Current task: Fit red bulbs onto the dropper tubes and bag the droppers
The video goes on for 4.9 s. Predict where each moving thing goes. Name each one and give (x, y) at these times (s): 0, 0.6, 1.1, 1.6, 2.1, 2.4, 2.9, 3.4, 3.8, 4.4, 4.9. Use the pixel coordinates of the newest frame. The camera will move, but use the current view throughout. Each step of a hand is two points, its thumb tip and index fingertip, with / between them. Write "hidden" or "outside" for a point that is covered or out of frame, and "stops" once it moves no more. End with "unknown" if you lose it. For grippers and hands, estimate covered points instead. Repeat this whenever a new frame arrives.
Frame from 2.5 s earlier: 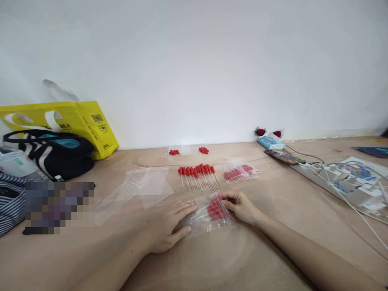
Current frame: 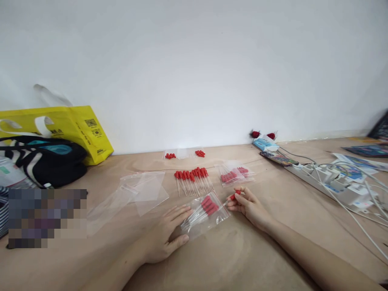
clear zip bag of droppers: hidden (203, 216) (203, 217) (204, 217) (216, 216) (224, 215) (226, 174) (225, 179) stops
clear zip bag: (110, 209) (110, 209) (110, 209) (110, 209) (110, 209) (110, 209) (107, 209) (109, 208) (182, 220) (187, 219) (191, 222)
red-bulb dropper: (230, 200) (215, 215) (211, 221) hidden hidden hidden hidden hidden hidden hidden hidden
red-bulb dropper: hidden hidden hidden hidden hidden hidden hidden hidden (207, 180) (211, 176) (213, 173)
right hand: (235, 193)/(235, 191) (224, 212)/(225, 210) (219, 223)/(222, 220) (218, 212)/(226, 215) (225, 203)/(232, 208) (236, 197)/(239, 199) (229, 164)/(230, 165) (230, 176)/(239, 183) (221, 189)/(225, 194) unknown

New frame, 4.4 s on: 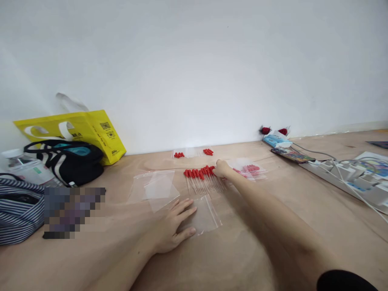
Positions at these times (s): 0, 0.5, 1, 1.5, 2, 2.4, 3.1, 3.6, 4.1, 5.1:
clear zip bag: (199, 215) (203, 218) (207, 217) (206, 216) (207, 216) (207, 215) (207, 216) (215, 215) (221, 214) (217, 215)
red-bulb dropper: (220, 174) (223, 171) (235, 190) (234, 191) (235, 191) (235, 194) (232, 195) (223, 211) (224, 213) (216, 212)
left hand: (194, 231)/(199, 210) (195, 233)/(202, 215) (198, 233)/(205, 214) (197, 232)/(206, 215) (198, 233)/(206, 214) (198, 233)/(206, 215) (197, 233)/(205, 210) (206, 234)/(213, 208) (204, 226)/(211, 208) (197, 232)/(206, 216)

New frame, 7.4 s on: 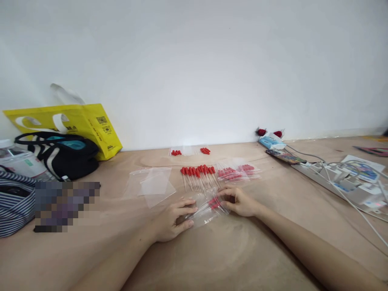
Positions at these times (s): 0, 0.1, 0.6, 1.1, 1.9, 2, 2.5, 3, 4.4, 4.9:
red-bulb dropper: hidden (215, 175) (209, 173) (231, 175) (214, 203) (212, 204) hidden hidden hidden hidden
red-bulb dropper: hidden hidden hidden hidden hidden hidden hidden (209, 173) (224, 191) (212, 200)
right hand: (221, 205)/(215, 200) (223, 201)/(218, 197) (203, 167)/(204, 169) (237, 160)/(236, 163) (221, 199)/(220, 198) (220, 200)/(217, 199) (220, 195)/(228, 207) (202, 172)/(201, 168) (233, 182)/(236, 183) (220, 195)/(217, 194)

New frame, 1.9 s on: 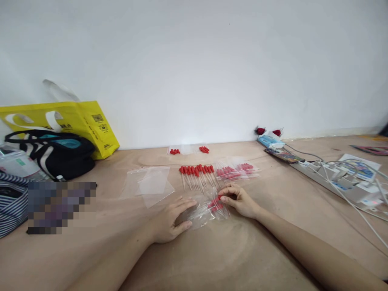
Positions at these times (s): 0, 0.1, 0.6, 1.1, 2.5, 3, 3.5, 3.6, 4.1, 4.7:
red-bulb dropper: hidden hidden hidden (208, 173) (223, 190) (211, 200) hidden hidden hidden hidden
red-bulb dropper: hidden hidden hidden hidden hidden hidden (214, 175) (214, 175) (214, 174) (236, 182)
right hand: (220, 198)/(219, 198) (220, 199)/(216, 198) (219, 194)/(227, 206) (201, 171)/(200, 167) (232, 181)/(235, 182) (219, 195)/(216, 193) (221, 187)/(224, 196) (221, 180)/(221, 184) (210, 168)/(210, 167) (244, 171)/(245, 172)

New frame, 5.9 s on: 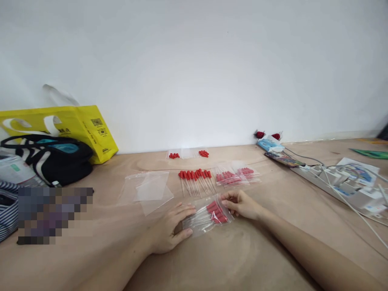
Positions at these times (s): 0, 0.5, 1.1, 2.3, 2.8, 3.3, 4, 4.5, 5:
clear zip bag: (208, 216) (208, 216) (205, 222) (134, 195) stops
clear zip bag: (153, 187) (153, 187) (153, 187) (153, 187) (157, 186) (169, 196) (192, 214) (203, 216) (202, 216)
red-bulb dropper: hidden hidden hidden (213, 180) (213, 180) (213, 180) (215, 174) (231, 191) (220, 196)
left hand: (191, 232)/(198, 213) (189, 232)/(198, 213) (181, 235)/(195, 217) (123, 187)/(119, 187) (163, 182)/(163, 184) unknown
right hand: (221, 206)/(219, 208) (223, 221)/(222, 211) (220, 208)/(222, 204) (213, 216)/(214, 220) (213, 216)/(215, 220) (223, 185)/(221, 188) (211, 169)/(212, 168) (238, 179)/(239, 178) (228, 185)/(230, 185)

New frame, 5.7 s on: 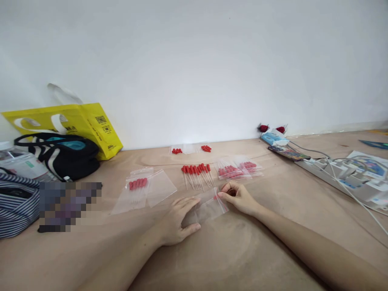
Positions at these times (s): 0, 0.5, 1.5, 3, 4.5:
red-bulb dropper: (210, 201) (206, 208) (206, 204) stops
red-bulb dropper: hidden (210, 174) (209, 172) (222, 201) (209, 208)
left hand: (197, 226)/(201, 201) (200, 227)/(201, 201) (190, 227)/(196, 207) unknown
right hand: (220, 194)/(224, 195) (216, 200)/(215, 203) (204, 164)/(207, 164) (228, 200)/(225, 192) (214, 173)/(213, 174)

